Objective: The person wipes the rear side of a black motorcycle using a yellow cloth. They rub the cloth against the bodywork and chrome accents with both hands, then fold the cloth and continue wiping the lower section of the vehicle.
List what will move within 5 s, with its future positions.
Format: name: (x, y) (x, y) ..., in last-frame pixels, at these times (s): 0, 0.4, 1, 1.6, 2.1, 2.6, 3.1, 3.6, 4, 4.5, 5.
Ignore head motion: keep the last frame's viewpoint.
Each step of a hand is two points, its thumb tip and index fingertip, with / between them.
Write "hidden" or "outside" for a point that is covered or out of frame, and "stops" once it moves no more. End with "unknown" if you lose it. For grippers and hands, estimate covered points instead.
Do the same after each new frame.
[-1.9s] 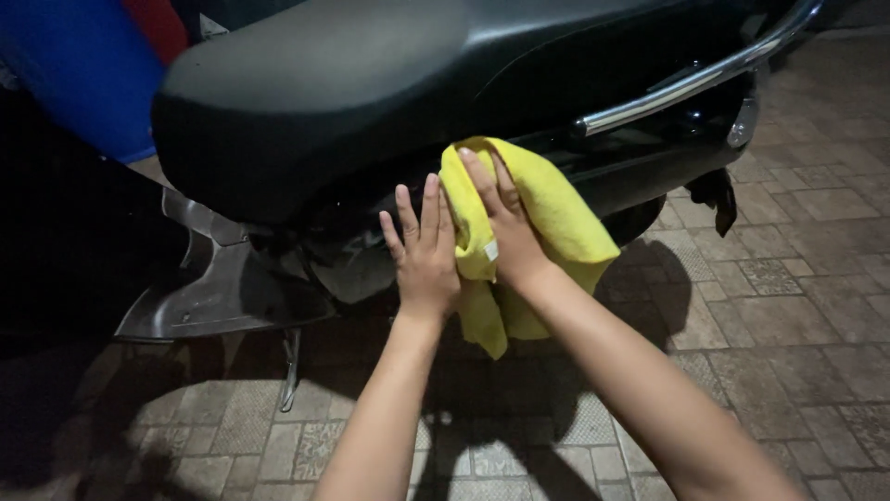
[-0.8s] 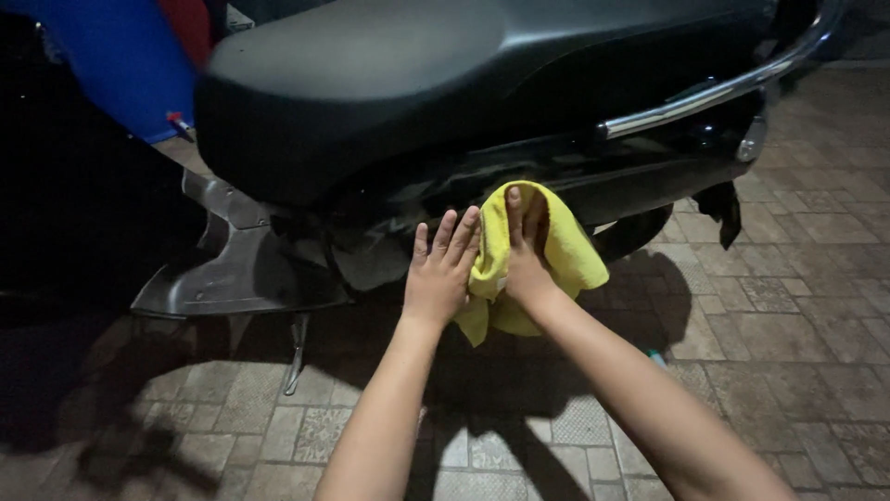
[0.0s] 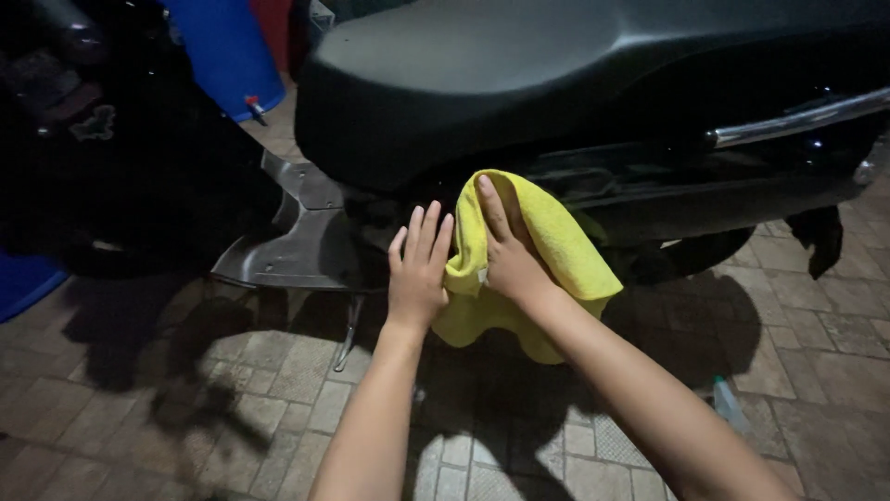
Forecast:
yellow cloth: (526, 264) (498, 269) (522, 256) (532, 251) (528, 250) (530, 254) (538, 259) stops
left hand: (433, 268)/(451, 216) (410, 262)/(402, 265) (409, 250)/(417, 254) (407, 244)/(420, 253) (395, 229)/(390, 216) (409, 209)/(403, 197) (456, 215)/(424, 161) (448, 227)/(448, 214) stops
right hand: (453, 255)/(458, 213) (484, 246)/(475, 190) (561, 207)/(563, 160) (580, 190)/(582, 160) (587, 188)/(605, 157) (598, 181)/(608, 146) (605, 182)/(608, 171) stops

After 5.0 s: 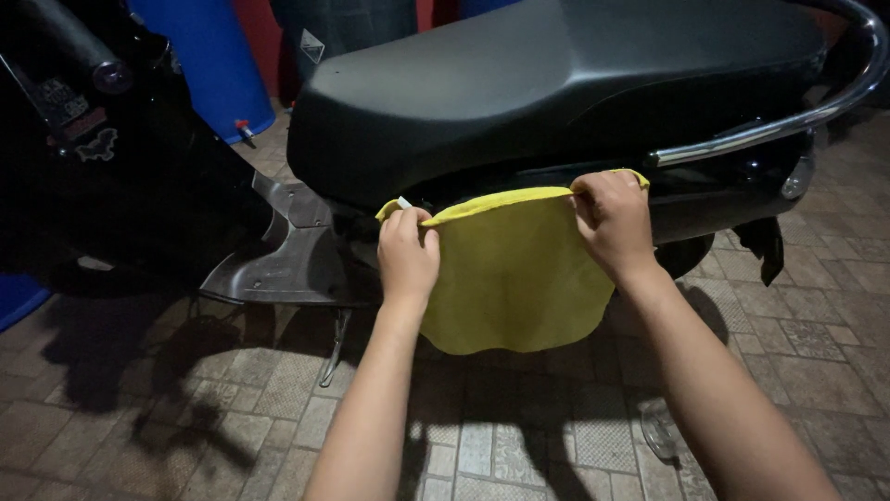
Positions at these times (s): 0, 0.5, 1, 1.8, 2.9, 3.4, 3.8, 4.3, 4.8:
yellow cloth: (515, 269) (512, 262) (545, 275) (699, 350) (690, 429) stops
left hand: (432, 234)/(426, 224) (438, 213)/(429, 207) (549, 207)/(552, 182) (706, 288)/(719, 271) (683, 384)/(693, 364) (684, 391)/(694, 373) stops
right hand: (573, 198)/(572, 192) (577, 183)/(585, 183) (566, 192)/(572, 187) (730, 292)/(735, 273) (681, 399)/(685, 388) (680, 405)/(684, 394) (681, 406)/(683, 395) (683, 408)/(684, 397) (689, 399)/(691, 390)

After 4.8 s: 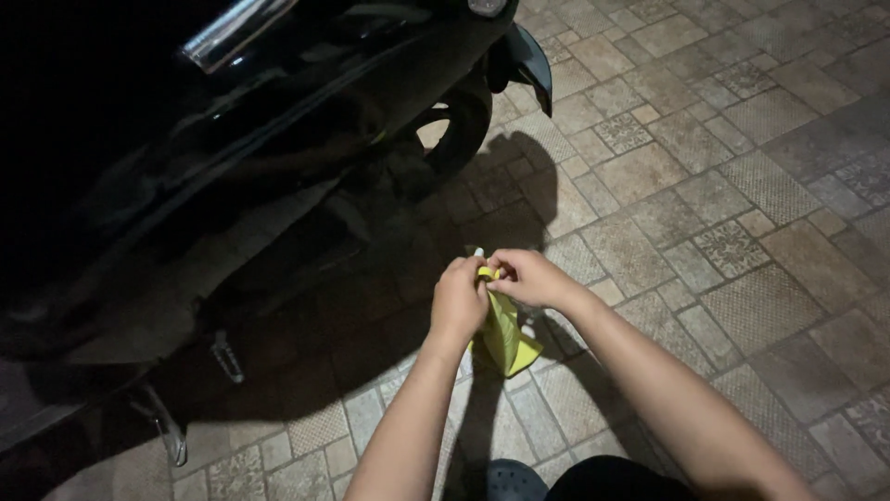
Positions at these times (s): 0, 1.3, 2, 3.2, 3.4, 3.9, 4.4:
yellow cloth: (502, 320) (496, 290) (493, 275) (467, 261) (460, 253) (457, 271) (465, 298)
left hand: (480, 282)/(487, 266) (462, 258)/(451, 251) (464, 242)/(454, 260) (395, 246)/(408, 231) (390, 234)/(402, 223) (398, 206)/(406, 217) (459, 346)/(446, 288)
right hand: (491, 287)/(491, 276) (518, 242)/(526, 236) (503, 260)/(509, 277) (526, 236)/(514, 200) (530, 224)/(510, 208) (511, 195)/(503, 186) (499, 350)/(485, 267)

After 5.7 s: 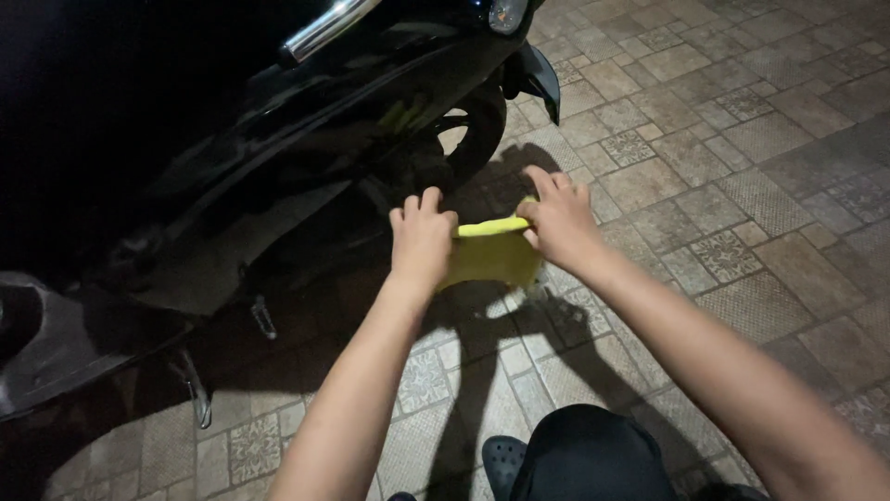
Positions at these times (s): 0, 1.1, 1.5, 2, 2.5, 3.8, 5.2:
yellow cloth: (491, 252) (495, 230) (526, 233) (550, 274) (536, 256) (531, 237) (513, 216)
left hand: (450, 239)/(449, 231) (498, 209)/(487, 192) (504, 241)/(521, 207) (520, 232)/(528, 227) (489, 199)/(487, 209) (493, 208)/(496, 202) (432, 186)/(435, 191)
right hand: (529, 237)/(521, 218) (481, 278)/(497, 167) (519, 250)/(504, 221) (512, 299)/(519, 280) (492, 240)/(495, 224) (507, 199)/(489, 158) (528, 178)/(532, 145)

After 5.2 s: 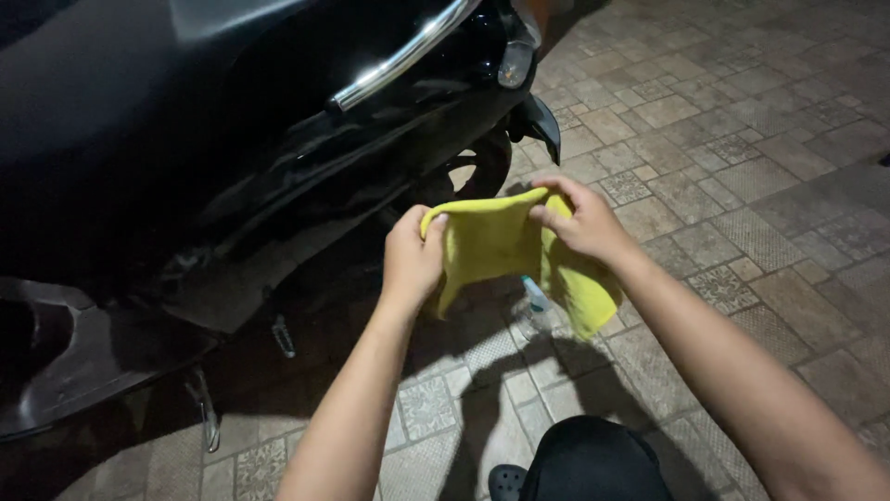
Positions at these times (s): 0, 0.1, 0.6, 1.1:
yellow cloth: (517, 248) (509, 260) (481, 301) (489, 277)
left hand: (444, 218)/(446, 223) (441, 214)/(445, 224) (453, 197)/(465, 244) (495, 235)/(473, 235)
right hand: (531, 214)/(535, 184) (522, 231)/(538, 198) (487, 263)/(501, 281) (494, 216)/(494, 238)

